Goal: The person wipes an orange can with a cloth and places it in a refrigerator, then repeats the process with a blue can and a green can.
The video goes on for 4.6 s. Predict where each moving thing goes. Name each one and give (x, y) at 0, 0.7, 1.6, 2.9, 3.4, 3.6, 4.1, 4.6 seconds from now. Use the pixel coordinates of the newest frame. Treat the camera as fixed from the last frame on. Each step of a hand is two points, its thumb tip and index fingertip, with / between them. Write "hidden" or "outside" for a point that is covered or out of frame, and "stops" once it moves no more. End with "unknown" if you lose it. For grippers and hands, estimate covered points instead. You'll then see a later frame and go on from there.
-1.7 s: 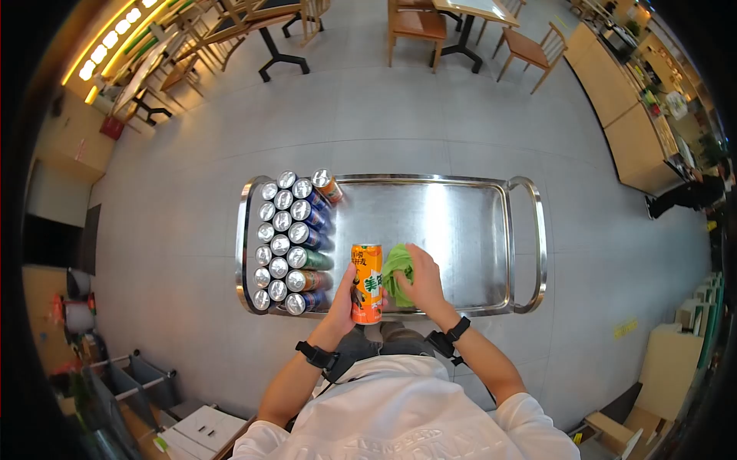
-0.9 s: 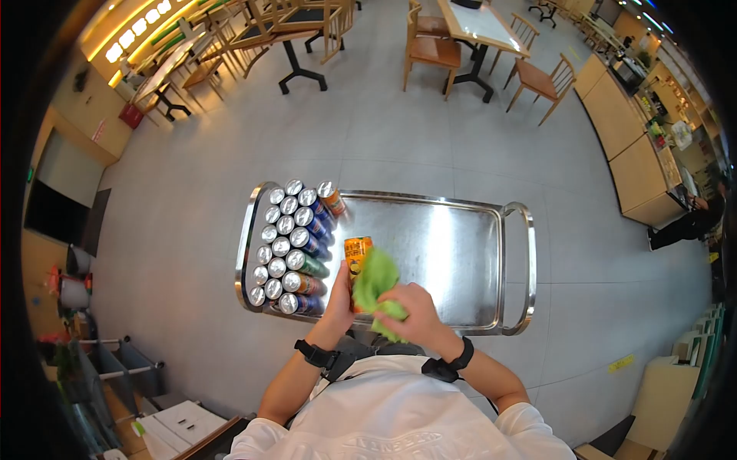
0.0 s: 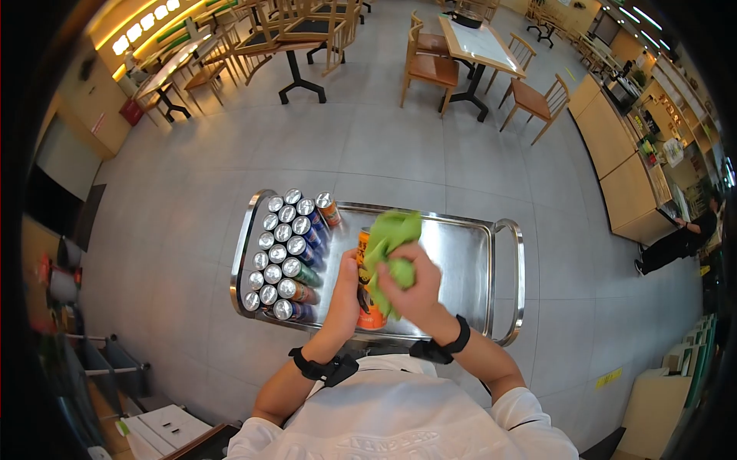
orange soda can: (368, 281) (398, 290) (365, 278) (374, 286) (366, 282) (374, 300) (371, 286) (350, 271)
green cloth: (391, 253) (429, 249) (381, 319) (387, 314) (377, 320) (406, 281) (387, 305) (377, 295)
left hand: (346, 259)/(366, 250) (375, 263)/(396, 255) (339, 254)/(376, 257) (352, 250)/(385, 257) (351, 254)/(372, 254) (361, 263)/(381, 258) (354, 249)/(381, 256) (338, 234)/(365, 239)
right hand: (371, 274)/(385, 261) (426, 248)/(433, 246) (371, 324)/(385, 315) (370, 327)/(385, 317) (362, 338)/(374, 323) (387, 289)/(402, 280) (369, 322)/(383, 307) (367, 296)/(376, 289)

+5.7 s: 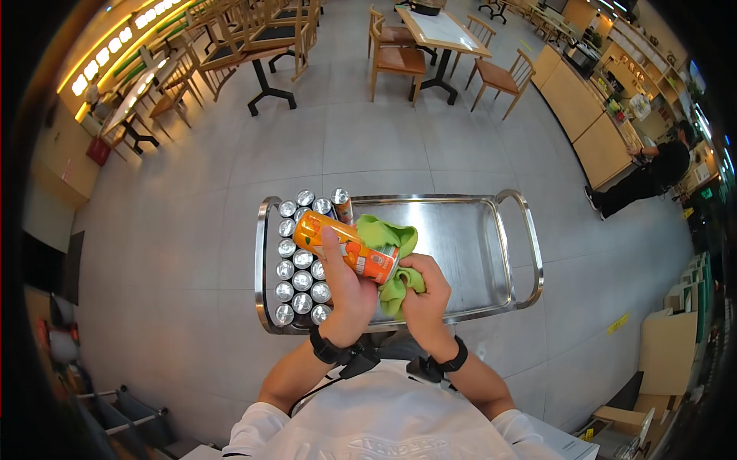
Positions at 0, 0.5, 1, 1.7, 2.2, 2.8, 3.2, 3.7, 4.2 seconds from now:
orange soda can: (344, 247) (327, 242) (377, 283) (367, 297) (352, 309) (350, 310) (353, 333) (359, 321) (471, 358)
green cloth: (391, 262) (430, 295) (421, 295) (433, 289) (382, 296) (371, 309) (409, 291) (391, 286) (391, 286)
left hand: (320, 233)/(345, 224) (291, 225)/(332, 217) (407, 303)/(379, 256) (379, 318)/(367, 273) (363, 326)/(359, 285) (364, 337)/(368, 295) (353, 360)/(369, 322) (366, 353)/(376, 312) (472, 344)/(489, 335)
right hand: (401, 277)/(401, 260) (440, 293)/(433, 276) (434, 260)/(402, 254) (441, 284)/(439, 261) (387, 318)/(380, 301) (380, 334)/(366, 314) (413, 317)/(403, 305) (411, 281)/(422, 276) (477, 377)/(486, 370)

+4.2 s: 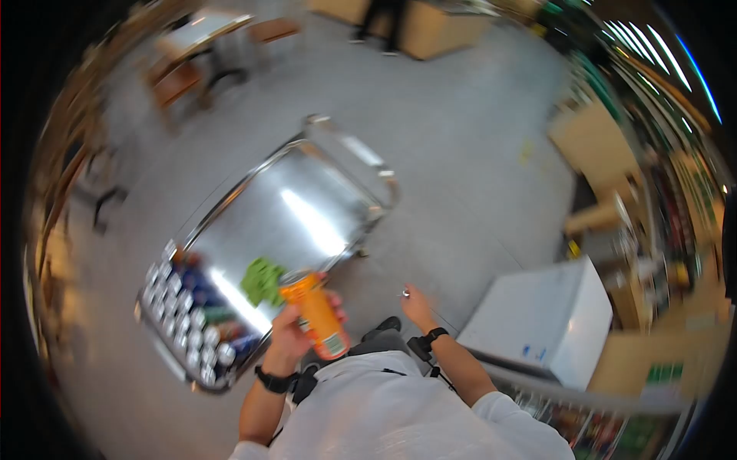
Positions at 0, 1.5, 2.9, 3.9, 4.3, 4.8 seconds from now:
orange soda can: (314, 314) (543, 233) (579, 356) outside (624, 458) (625, 455)
glass refrigerator door: (582, 430) (559, 439) outside hidden hidden hidden
left hand: (294, 305)/(323, 276) (558, 207)/(564, 232) (594, 359)/(583, 366) (641, 413)/(656, 397) stops
right hand: (403, 296)/(406, 284) (561, 381)/(561, 385) (457, 407)/(455, 421) outside outside/(634, 459) (636, 453)/(634, 452)

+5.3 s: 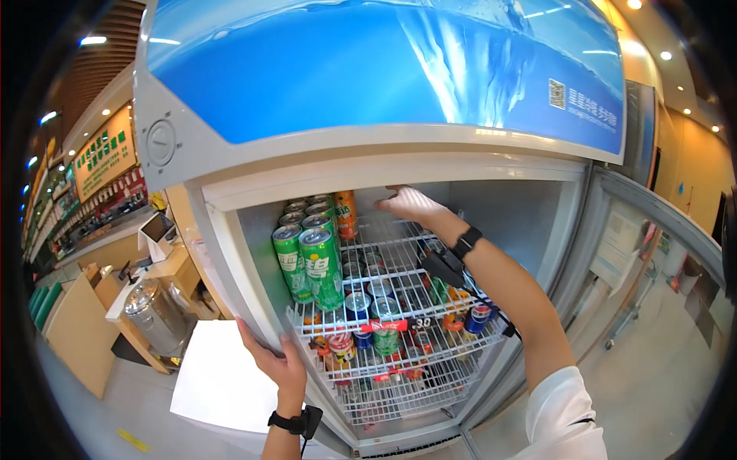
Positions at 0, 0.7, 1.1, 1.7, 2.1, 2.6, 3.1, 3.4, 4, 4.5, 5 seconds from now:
glass refrigerator door: (645, 320) (645, 320) (634, 425) outside (410, 365) (400, 336) (325, 380) hidden hidden hidden hidden
left hand: (279, 339)/(238, 320) (292, 374)/(262, 346) (274, 378)/(264, 345) (247, 375)/(263, 346) (229, 368)/(268, 344) (237, 365)/(269, 347) outside unknown

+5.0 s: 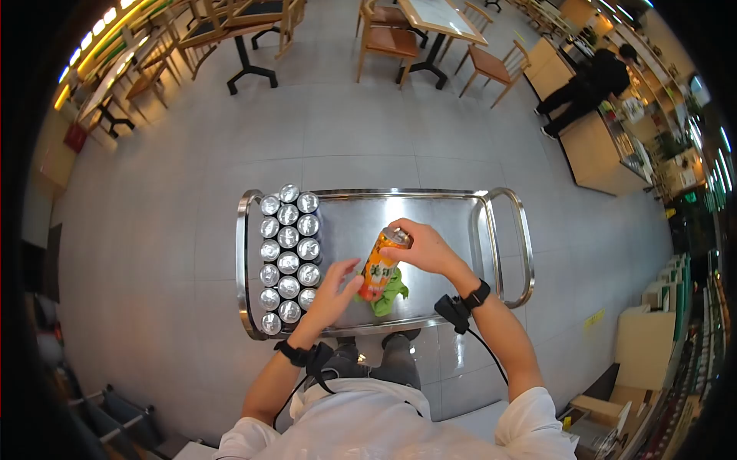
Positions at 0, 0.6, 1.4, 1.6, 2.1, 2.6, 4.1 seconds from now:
green cloth: (389, 292) (377, 285) (416, 314) (473, 302) (391, 402) (456, 323) (436, 338)
orange soda can: (383, 263) (345, 288) (405, 294) (419, 317) (392, 273) (424, 304) (412, 304)
left hand: (355, 280)/(355, 264) (329, 276)/(362, 281) (396, 296)/(417, 295) (428, 328)/(437, 314) (378, 277)/(415, 288) (426, 308)/(450, 306) (419, 305)/(449, 307)
right hand: (384, 253)/(389, 231) (381, 301)/(377, 281) (413, 348)/(422, 338) (466, 327)/(484, 323) (402, 418)/(411, 405) (471, 334)/(495, 318) (451, 357)/(469, 348)

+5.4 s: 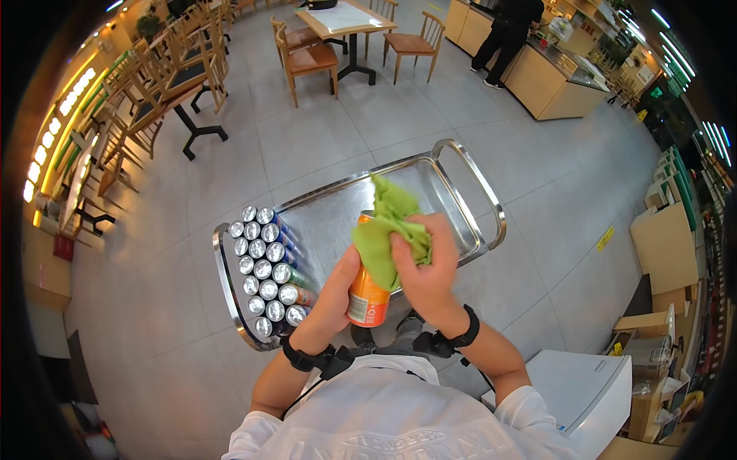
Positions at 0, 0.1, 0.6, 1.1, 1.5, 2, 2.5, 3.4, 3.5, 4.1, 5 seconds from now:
green cloth: (389, 231) (377, 257) (388, 237) (364, 297) (359, 294) (385, 246) (371, 286) (358, 286) (356, 283) (359, 302) (414, 286)
orange soda can: (371, 273) (362, 269) (374, 275) (369, 279) (358, 268) (371, 289) (369, 287) (339, 257) (340, 255) (301, 237) (371, 278)
left hand: (346, 246)/(378, 242) (336, 240)/(374, 241) (344, 249)/(374, 243) (340, 256)/(371, 255) (331, 249)/(367, 248) (344, 256)/(378, 255) (342, 249)/(378, 255) (323, 232)/(340, 240) (324, 231)/(343, 239) (275, 223)/(302, 213) (401, 303)/(384, 246)
right hand: (394, 243)/(406, 226) (381, 271)/(389, 253) (389, 252)/(401, 232) (374, 309)/(373, 291) (374, 301)/(376, 281) (390, 255)/(401, 236) (382, 303)/(381, 286) (363, 298)/(361, 284) (361, 295)/(356, 283) (359, 286)/(368, 274) (402, 255)/(384, 263)

